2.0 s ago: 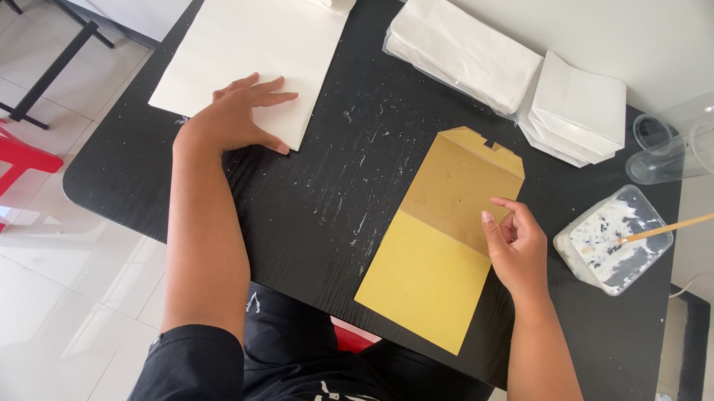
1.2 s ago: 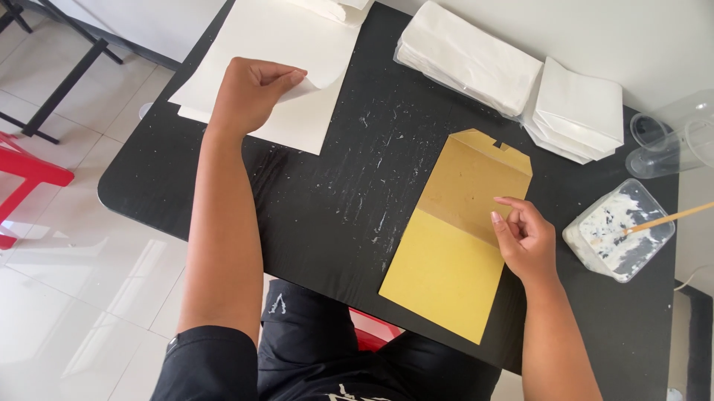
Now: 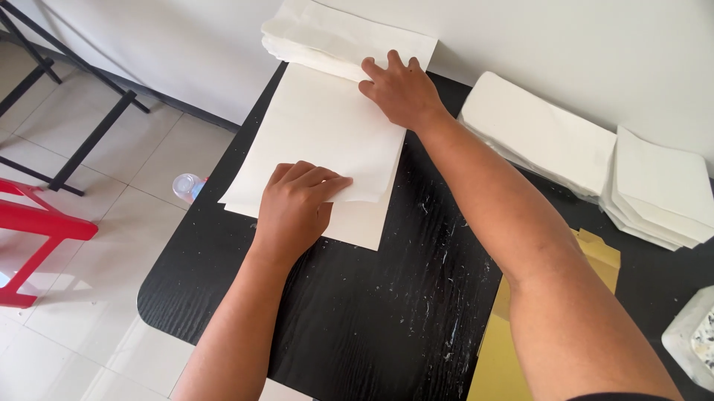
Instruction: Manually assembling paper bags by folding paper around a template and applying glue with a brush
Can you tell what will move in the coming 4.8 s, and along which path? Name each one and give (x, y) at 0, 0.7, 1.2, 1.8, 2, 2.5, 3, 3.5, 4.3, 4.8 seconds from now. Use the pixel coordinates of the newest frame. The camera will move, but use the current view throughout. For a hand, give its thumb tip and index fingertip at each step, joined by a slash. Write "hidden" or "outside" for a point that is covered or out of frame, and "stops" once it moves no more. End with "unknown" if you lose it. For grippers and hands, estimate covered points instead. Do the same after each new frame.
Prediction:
white paper sheet: (321, 136) (298, 155) (618, 289) (581, 298) (566, 299) (562, 315) (587, 358) (618, 310) outside outside
yellow and brown cardboard template: (508, 329) (508, 329) (508, 329) (508, 329) (508, 329) (508, 329) (508, 329) (508, 329) (487, 339) (496, 399)
left hand: (312, 192)/(346, 183) (229, 197)/(254, 172) (459, 258)/(466, 245) (541, 232)/(533, 241) (546, 247)/(544, 252) (542, 270)/(572, 269) (572, 316)/(616, 306) (561, 257)/(569, 240) (546, 273)/(580, 245) (616, 305)/(619, 310)
right hand: (397, 87)/(380, 88) (417, 135)/(370, 98) outside (671, 350)/(708, 297) (630, 363)/(668, 293) (609, 347)/(591, 306) (609, 350)/(576, 313) outside outside outside

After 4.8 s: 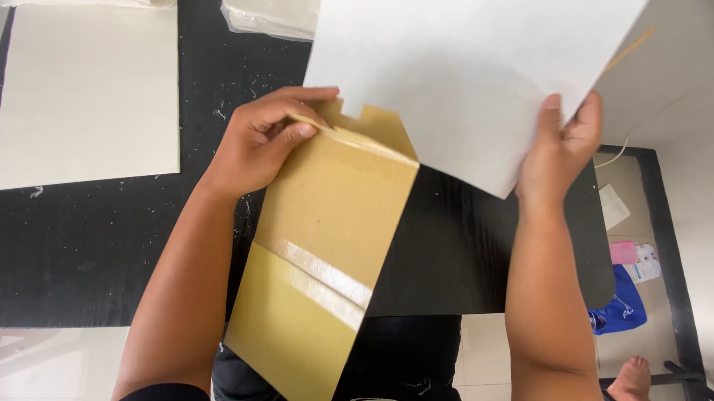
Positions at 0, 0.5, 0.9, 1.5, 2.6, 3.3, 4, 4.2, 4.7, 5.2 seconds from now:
white paper sheet: (474, 72) (365, 92) (359, 89) (353, 82) (339, 80) stops
yellow and brown cardboard template: (318, 262) (319, 237) (323, 235) (326, 227) (327, 208) (338, 203) stops
left hand: (313, 123)/(326, 128) (312, 118)/(321, 125) (304, 118)/(310, 127) (301, 114)/(306, 121) (297, 101)/(313, 91) (299, 99)/(304, 103) (293, 112)/(314, 109) (292, 109)/(311, 111) (298, 108)/(304, 116) (324, 115)/(325, 85)
right hand: (554, 93)/(560, 85) (433, 142)/(470, 84) (408, 156)/(411, 123) (392, 174)/(408, 129) (403, 158)/(405, 121) (399, 160)/(401, 122) stops

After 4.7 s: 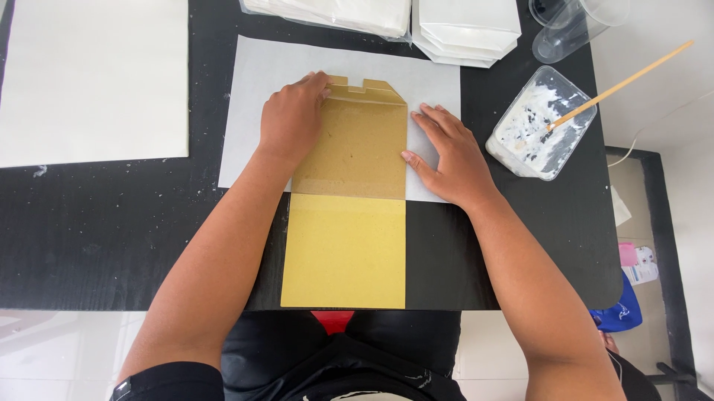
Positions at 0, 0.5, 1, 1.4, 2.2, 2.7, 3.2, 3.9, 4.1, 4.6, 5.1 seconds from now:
white paper sheet: (353, 67) (353, 67) (353, 67) (357, 66) (283, 95) (284, 93) (284, 93) (293, 98) (291, 101) (296, 98) (290, 98)
left hand: (310, 94)/(316, 102) (337, 102)/(340, 71) (381, 158)/(363, 104) (379, 153)/(360, 103) (337, 130)/(353, 96) (358, 138)/(356, 106) (355, 146)/(353, 107) (413, 139)/(415, 93) (422, 114)/(413, 66) (406, 171)/(426, 136) (420, 105)/(420, 58)
right hand: (407, 153)/(413, 114) (407, 153)/(414, 114) (430, 134)/(439, 105) (436, 136)/(467, 94) (365, 128)/(364, 73) (375, 123)/(370, 98) (378, 227)/(389, 186) (380, 228)/(394, 185) stops

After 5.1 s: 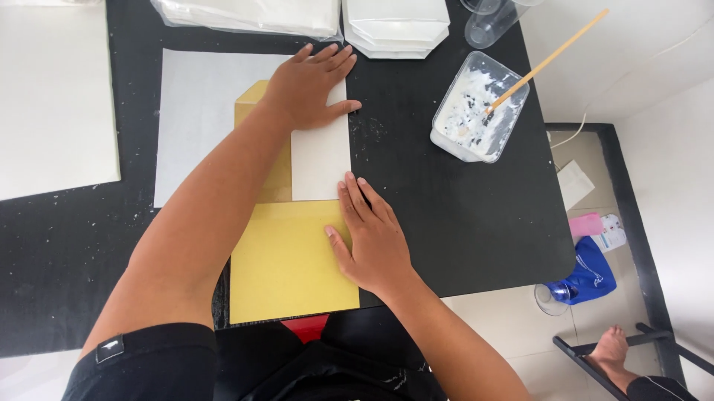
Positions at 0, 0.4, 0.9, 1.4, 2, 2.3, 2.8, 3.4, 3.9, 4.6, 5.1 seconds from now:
white paper sheet: (229, 109) (231, 108) (231, 111) (232, 112) (230, 115) (230, 115) (230, 115) (225, 110) (214, 98) stops
left hand: (358, 102)/(353, 56) (349, 169)/(358, 131) (348, 109)/(347, 67) (358, 125)/(353, 88) (302, 177)/(309, 147) (295, 178)/(302, 144) (277, 164)/(278, 140) (215, 134)/(192, 93) (235, 143)/(228, 99) (206, 103)/(169, 80) (208, 108)/(205, 99)
right hand: (330, 229)/(340, 184) (330, 229)/(341, 185) (331, 230)/(339, 186) (330, 232)/(341, 189) (327, 223)/(340, 188) (299, 124)/(292, 87) (284, 113)/(286, 80) stops

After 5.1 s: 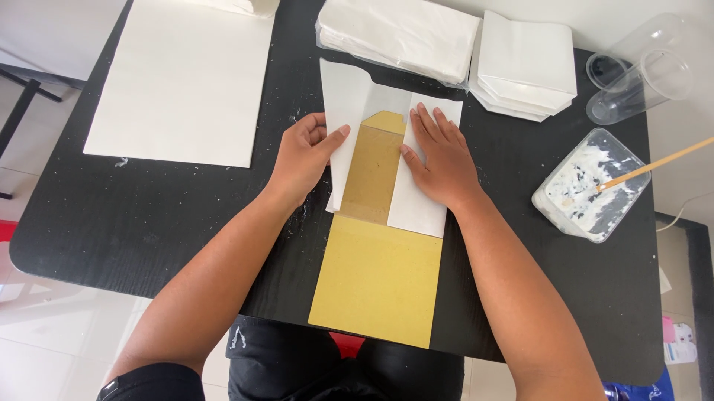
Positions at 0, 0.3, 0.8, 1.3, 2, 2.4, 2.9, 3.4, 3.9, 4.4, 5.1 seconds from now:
white paper sheet: (348, 120) (356, 124) (395, 136) (404, 141) (397, 146) (420, 144) (421, 151) (419, 152) (400, 150) (400, 150) (405, 156)
left hand: (347, 129)/(340, 118) (357, 128)/(360, 128) (400, 165)/(405, 159) (403, 192)/(409, 153) (406, 199)/(409, 162) (405, 197)/(389, 160) (400, 195)/(403, 158) (401, 195)/(400, 150) (403, 197)/(406, 162) (405, 195)/(411, 156) (442, 123)/(435, 84)
right hand: (402, 146)/(412, 116) (402, 146)/(412, 116) (410, 149)/(412, 118) (422, 146)/(420, 110) (410, 141)/(405, 107) (353, 140)/(352, 117) (358, 105)/(358, 78) (348, 122)/(359, 99) (382, 139)/(403, 110) (387, 249)/(395, 208) (392, 247)/(400, 205)

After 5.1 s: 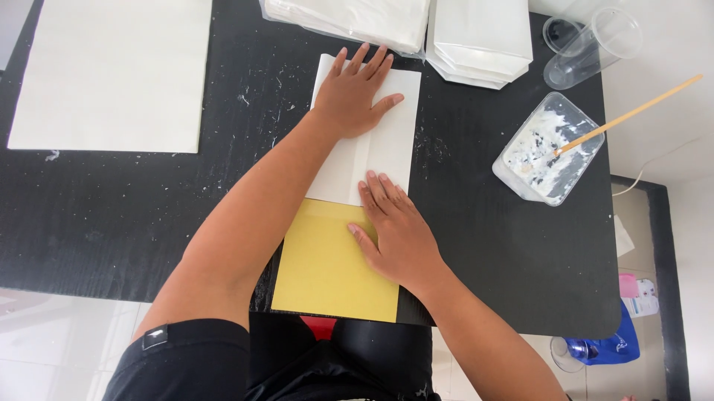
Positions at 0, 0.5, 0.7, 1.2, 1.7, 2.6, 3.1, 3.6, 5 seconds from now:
white paper sheet: (366, 134) (363, 128) (360, 131) (362, 132) (426, 172) (424, 170) (423, 169) (426, 169) (434, 169)
yellow and brown cardboard template: (348, 213) (344, 212) (345, 213) (349, 214) (414, 254) stops
wooden glue brush: (628, 115) (628, 115) (628, 115) (628, 115) (628, 115) (628, 115) (628, 115) (628, 115) (636, 129)
left hand: (399, 96)/(390, 56) (351, 148)/(326, 106) (354, 101)/(330, 63) (345, 126)/(328, 79) (420, 154)/(395, 111) (421, 167)/(387, 92) (442, 203)/(433, 164) (394, 181)/(342, 136) (428, 253)/(431, 209)
right hand: (353, 227)/(360, 184) (351, 228)/(361, 182) (352, 229)/(362, 184) (356, 232)/(364, 187) (425, 274)/(426, 230) (436, 267)/(434, 224) (435, 267)/(433, 226) (434, 264)/(432, 224) (657, 119)/(650, 130)

